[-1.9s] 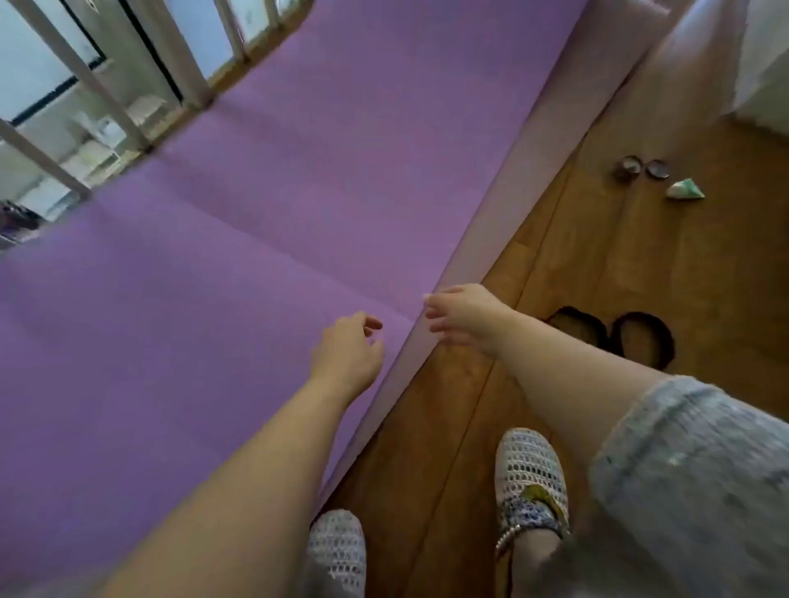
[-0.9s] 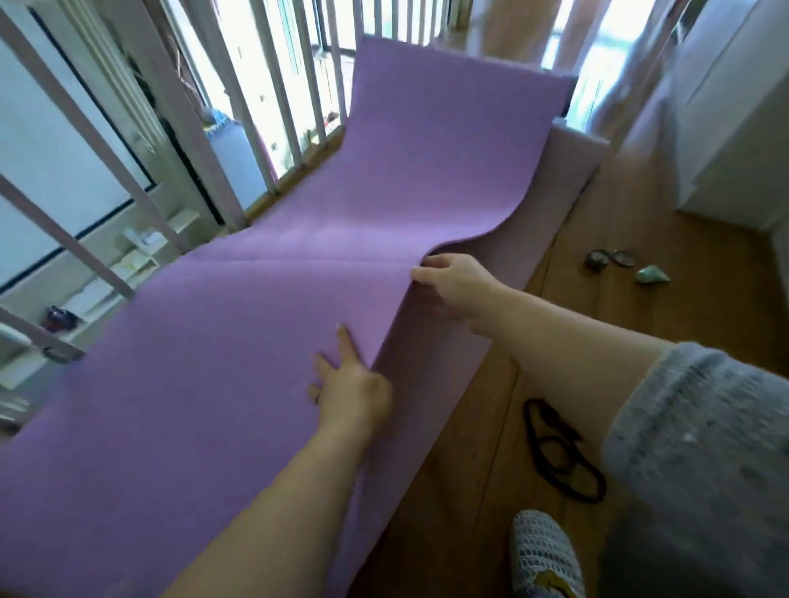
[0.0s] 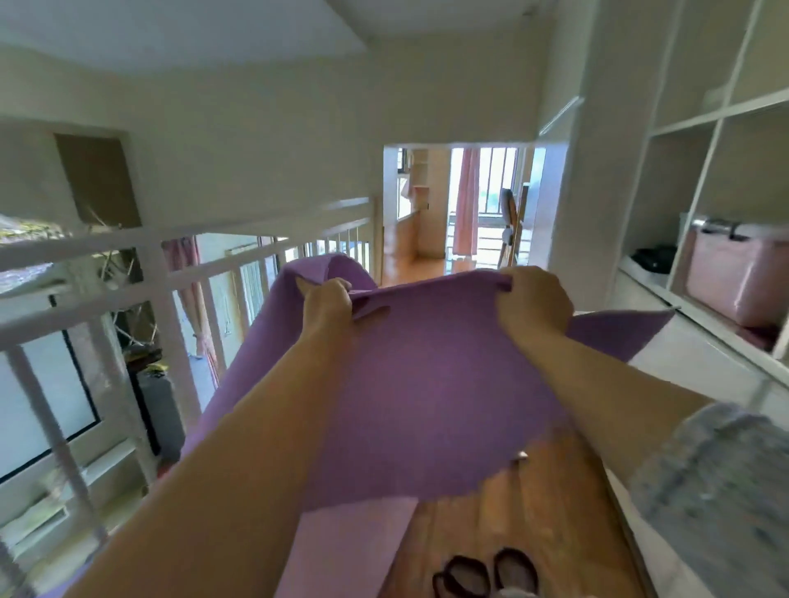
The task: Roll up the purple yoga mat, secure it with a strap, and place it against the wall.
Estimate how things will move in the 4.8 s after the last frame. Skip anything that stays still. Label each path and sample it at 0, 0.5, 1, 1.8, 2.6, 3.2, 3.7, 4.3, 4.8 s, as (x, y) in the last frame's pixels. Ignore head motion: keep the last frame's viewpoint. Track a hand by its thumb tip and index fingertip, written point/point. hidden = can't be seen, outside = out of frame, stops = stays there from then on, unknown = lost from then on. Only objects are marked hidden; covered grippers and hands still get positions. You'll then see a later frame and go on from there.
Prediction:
purple yoga mat: (413, 370) (367, 469) (372, 528) (393, 448) (352, 514) (341, 529) (324, 520) (270, 456) (286, 566)
left hand: (349, 291)/(329, 277) (280, 502)/(309, 458) (308, 525)/(315, 491) (331, 326)/(329, 322) (211, 523)/(179, 523) (306, 496)/(328, 491) (263, 452)/(286, 445) (107, 398)/(133, 401) (222, 532)/(241, 494)
right hand: (509, 284)/(489, 279) (443, 406)/(430, 397) (439, 476)/(423, 479) (486, 353)/(492, 375) (406, 423)/(398, 426) (373, 449)/(391, 368) (352, 462)/(355, 443) (281, 365)/(263, 373) (275, 524)/(258, 476)

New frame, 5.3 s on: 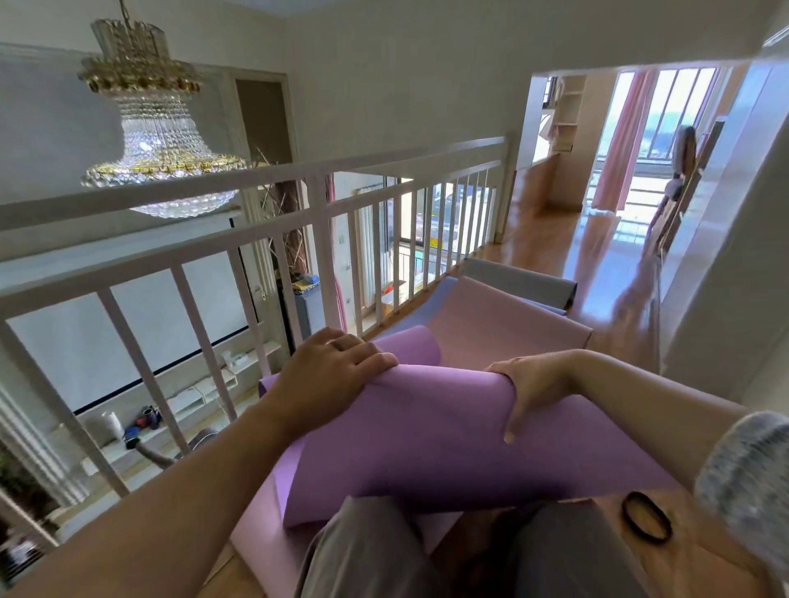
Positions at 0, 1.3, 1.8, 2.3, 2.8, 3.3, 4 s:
purple yoga mat: (438, 432) (419, 431) (462, 449) (438, 490) (425, 487) (429, 470) (423, 467)
left hand: (370, 369)/(390, 359) (458, 516)/(449, 473) (494, 555)/(480, 514) outside/(456, 578) outside/(440, 597) (449, 548)/(450, 542) (428, 553)/(411, 555)
right hand: (502, 441)/(476, 392) (474, 533)/(471, 489) (534, 547)/(537, 506) outside/(531, 590) (496, 594)/(517, 597) (490, 550)/(530, 545) (482, 536)/(509, 533)

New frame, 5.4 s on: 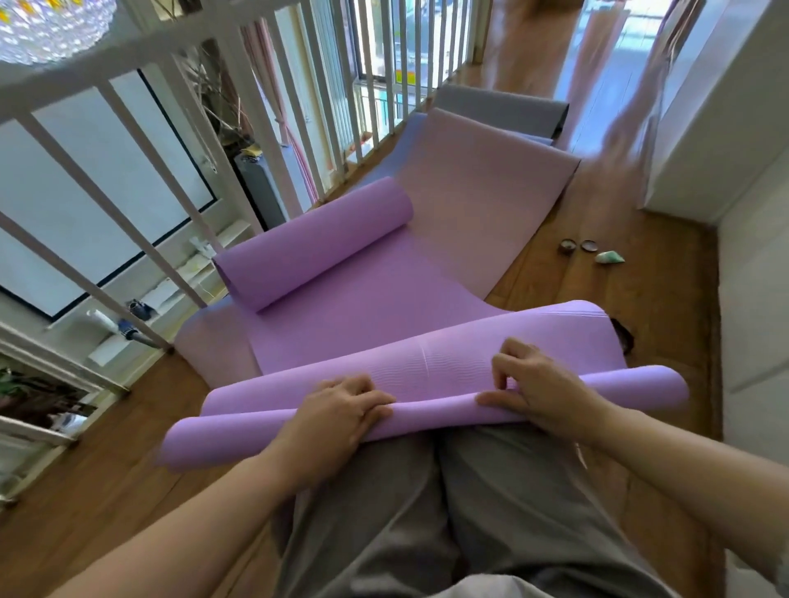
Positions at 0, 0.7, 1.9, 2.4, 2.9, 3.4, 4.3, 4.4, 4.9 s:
purple yoga mat: (382, 335) (381, 334) (391, 345) (380, 333) (390, 331) (383, 322) (385, 322) (390, 349) (393, 349)
left hand: (392, 398)/(396, 405) (390, 411)/(387, 385) (407, 451)/(400, 426) (403, 414)/(399, 405) (403, 384)/(405, 382) (409, 409)/(374, 396) (339, 373)/(348, 367) (340, 439)/(349, 439) (361, 464)/(365, 427)
right hand: (472, 396)/(501, 388) (466, 372)/(498, 374) (497, 430)/(521, 405) (477, 390)/(488, 372) (461, 415)/(477, 376) (445, 389)/(455, 363) (454, 394)/(449, 365) (464, 449)/(458, 418) (460, 442)/(453, 400)

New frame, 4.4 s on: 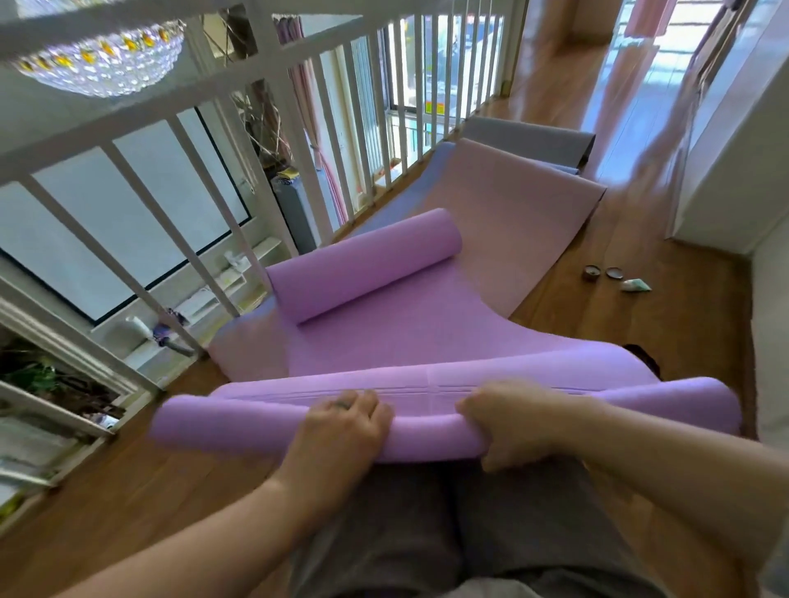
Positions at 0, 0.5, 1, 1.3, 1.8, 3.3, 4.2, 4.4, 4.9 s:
purple yoga mat: (413, 358) (415, 359) (414, 354) (412, 347) (408, 342) (430, 367) (429, 350) (430, 346) (429, 343)
left hand: (363, 437)/(371, 439) (381, 464)/(386, 432) (425, 447)/(415, 399) (430, 425)/(429, 377) (406, 425)/(416, 385) (427, 459)/(430, 409) (425, 426)/(428, 377) (420, 405)/(430, 358) (424, 398)/(428, 347)
right hand: (479, 456)/(475, 427) (475, 450)/(470, 410) (478, 452)/(467, 401) (470, 430)/(462, 394) (456, 407)/(442, 375) (472, 457)/(452, 409) (472, 413)/(456, 374) (466, 416)/(451, 372) (461, 383)/(452, 350)

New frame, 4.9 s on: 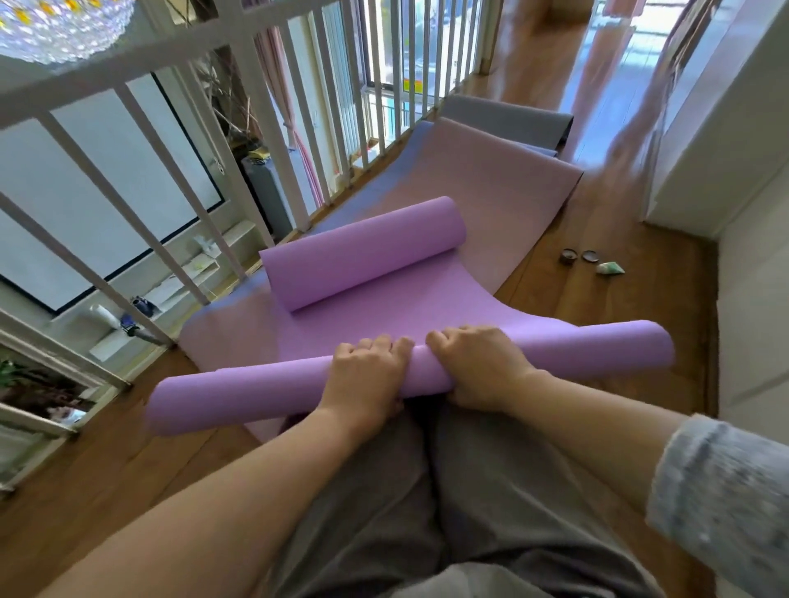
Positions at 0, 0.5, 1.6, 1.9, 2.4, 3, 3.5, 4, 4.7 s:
purple yoga mat: (407, 333) (404, 379) (405, 351) (402, 341) (409, 341) (416, 375) (417, 370) (419, 366) (435, 354)
left hand: (402, 390)/(406, 336) (398, 460)/(411, 390) (395, 418)/(403, 352) (398, 414)/(403, 356) (397, 384)/(403, 321) (408, 457)/(419, 384) (405, 436)/(418, 363) (404, 408)/(414, 339) (407, 386)/(423, 310)
right hand: (441, 373)/(431, 340) (449, 455)/(434, 411) (437, 420)/(425, 366) (426, 404)/(413, 352) (431, 397)/(419, 354) (445, 472)/(425, 388) (439, 441)/(425, 380) (439, 417)/(428, 356) (464, 403)/(456, 343)

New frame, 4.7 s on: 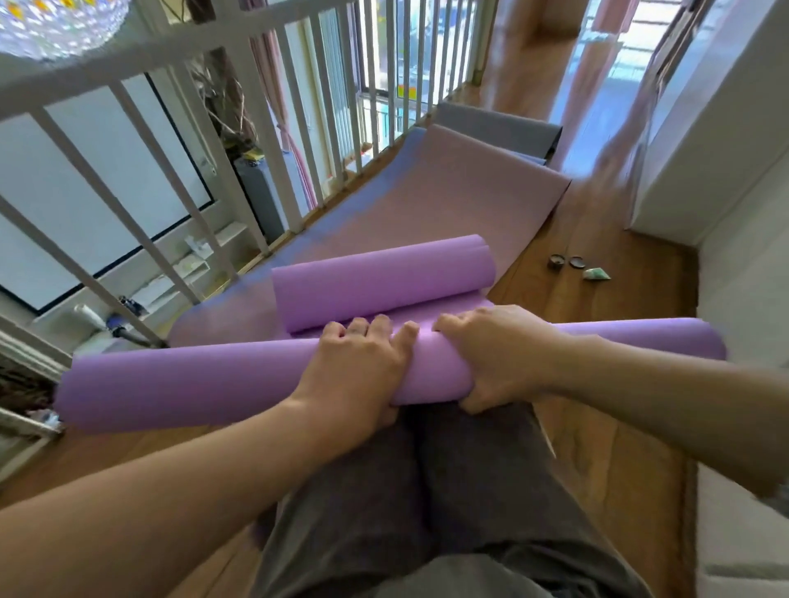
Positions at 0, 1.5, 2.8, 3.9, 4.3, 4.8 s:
purple yoga mat: (425, 351) (406, 358) (421, 388) (417, 412) (413, 406) (408, 386)
left hand: (398, 382)/(415, 309) (392, 410)/(398, 344) (407, 442)/(410, 352) (397, 457)/(416, 363) (404, 482)/(414, 379) (405, 444)/(406, 365)
right hand: (453, 398)/(446, 341) (425, 405)/(414, 341) (442, 448)/(427, 372) (443, 471)/(424, 397) (441, 471)/(415, 374) (425, 438)/(412, 363)

